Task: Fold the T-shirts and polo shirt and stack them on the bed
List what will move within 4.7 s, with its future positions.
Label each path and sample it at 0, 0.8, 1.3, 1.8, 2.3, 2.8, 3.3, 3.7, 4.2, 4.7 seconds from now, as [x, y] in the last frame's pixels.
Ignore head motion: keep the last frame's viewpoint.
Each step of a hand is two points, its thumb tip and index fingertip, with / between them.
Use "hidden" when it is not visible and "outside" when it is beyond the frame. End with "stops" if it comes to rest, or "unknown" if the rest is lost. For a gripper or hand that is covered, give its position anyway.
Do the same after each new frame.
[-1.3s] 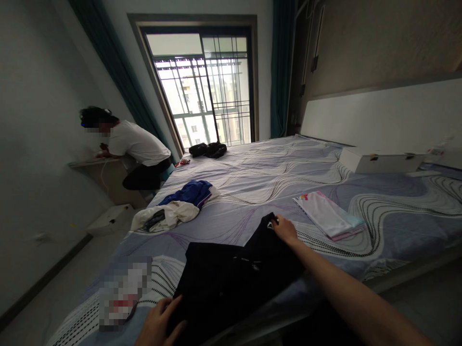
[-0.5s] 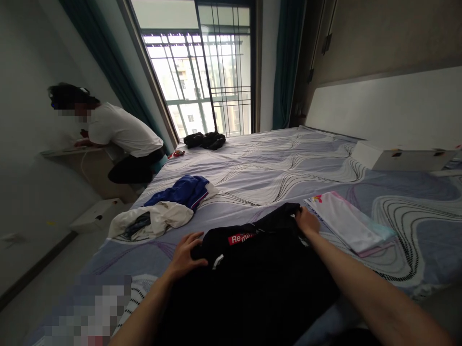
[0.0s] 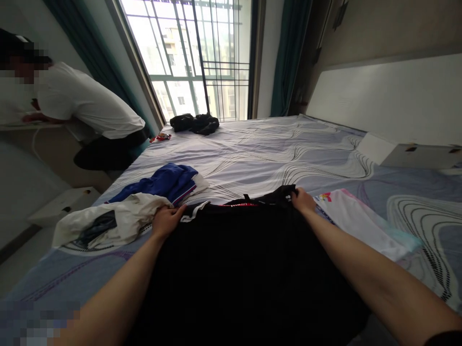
black T-shirt with red logo: [242, 274] [242, 308] outside outside [253, 307] [248, 284] [244, 272] [232, 264] stops
left hand: [185, 206]/[182, 214] [146, 337]/[134, 313] unknown
right hand: [292, 193]/[295, 192] [332, 290]/[329, 288] [419, 332]/[401, 322] outside/[335, 309] [265, 262]/[270, 235] [256, 210]/[262, 205] [238, 191]/[237, 186] [155, 202]/[155, 195] [209, 225]/[210, 223] [202, 204]/[201, 197]

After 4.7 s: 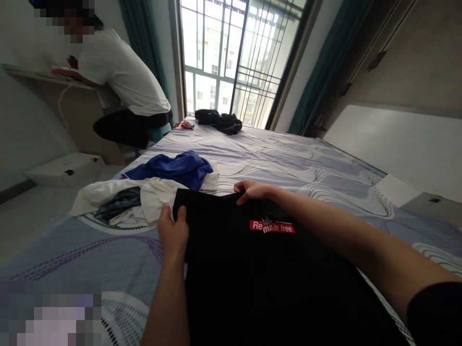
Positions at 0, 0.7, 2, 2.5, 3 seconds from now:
black T-shirt with red logo: [271, 284] [276, 288] outside outside [276, 324]
left hand: [183, 207]/[181, 208] [184, 211]/[181, 218] unknown
right hand: [238, 205]/[237, 197] [245, 263]/[249, 237] outside/[285, 332] [297, 316]/[298, 274] [316, 253]/[312, 234]

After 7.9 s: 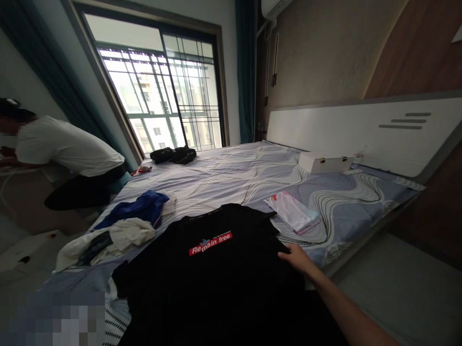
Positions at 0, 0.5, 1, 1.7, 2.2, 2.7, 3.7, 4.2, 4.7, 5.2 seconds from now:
black T-shirt with red logo: [220, 288] [219, 284] [217, 286] [220, 290] [225, 277] [229, 269] [231, 281] [222, 285] [223, 290] [219, 287]

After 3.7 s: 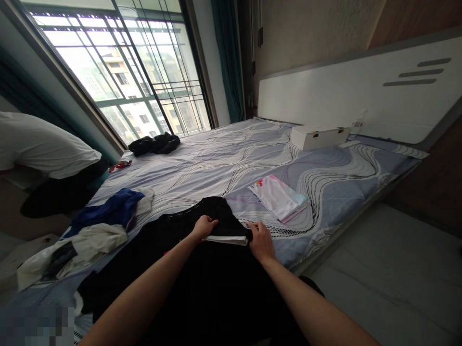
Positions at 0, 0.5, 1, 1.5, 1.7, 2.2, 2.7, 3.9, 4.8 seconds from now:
black T-shirt with red logo: [206, 284] [195, 289] [195, 295] [194, 290] [193, 293] [192, 299] [192, 300] [192, 301] [168, 310]
left hand: [220, 221]/[213, 225] [215, 225]/[212, 230] [215, 226]/[213, 230] [206, 231]/[210, 224] [194, 245]/[194, 232] [83, 294]/[76, 294] [63, 285]/[61, 294] [109, 333]/[116, 318] [79, 345]/[90, 327]
right hand: [256, 237]/[247, 224] [255, 242]/[248, 228] [241, 249]/[242, 254] [212, 230]/[215, 216] [211, 234]/[215, 220] [212, 233]/[216, 219] [212, 233]/[216, 219] [212, 233]/[216, 220] [138, 244]/[145, 244]

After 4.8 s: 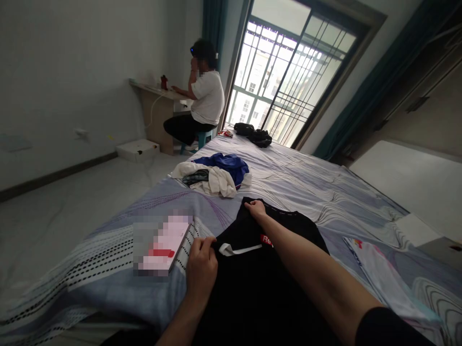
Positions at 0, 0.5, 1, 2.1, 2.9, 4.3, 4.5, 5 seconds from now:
black T-shirt with red logo: [263, 284] [267, 286] [268, 288] [274, 293] [275, 283] [292, 293] [290, 293] [283, 298]
left hand: [209, 248]/[217, 241] [216, 248]/[217, 241] [217, 255]/[228, 239] [229, 256]/[237, 251] [306, 297]/[329, 288] [324, 292]/[338, 282] [323, 292]/[337, 277] [310, 272]/[318, 265]
right hand: [243, 203]/[247, 207] [236, 222]/[242, 214] [244, 217]/[251, 215] [307, 258]/[301, 253] [319, 239]/[310, 234] [350, 295]/[337, 265] [358, 301]/[342, 269] [347, 304]/[331, 276]

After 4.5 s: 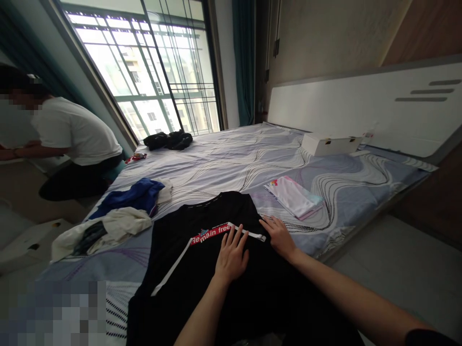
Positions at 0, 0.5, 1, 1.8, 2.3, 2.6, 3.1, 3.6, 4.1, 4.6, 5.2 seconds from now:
black T-shirt with red logo: [220, 274] [217, 282] [216, 280] [214, 278] [214, 276] [214, 281] [214, 282] [215, 280] [213, 278] [220, 256] [225, 264]
left hand: [243, 250]/[249, 231] [230, 244]/[236, 232] [159, 232]/[151, 240] [152, 233]/[158, 228] [140, 306]/[146, 281] [133, 297]/[133, 297] [132, 302]/[137, 290] [148, 292]/[156, 282] [233, 220]/[229, 212] [252, 194]/[247, 193] [244, 212]/[237, 215]
right hand: [273, 233]/[257, 219] [267, 242]/[251, 232] [266, 241]/[256, 235] [267, 241]/[257, 234] [270, 237]/[260, 228] [269, 232]/[262, 227] [266, 234]/[259, 227] [263, 237]/[259, 234] [271, 233]/[264, 231] [272, 233]/[264, 229] [270, 235]/[271, 226]

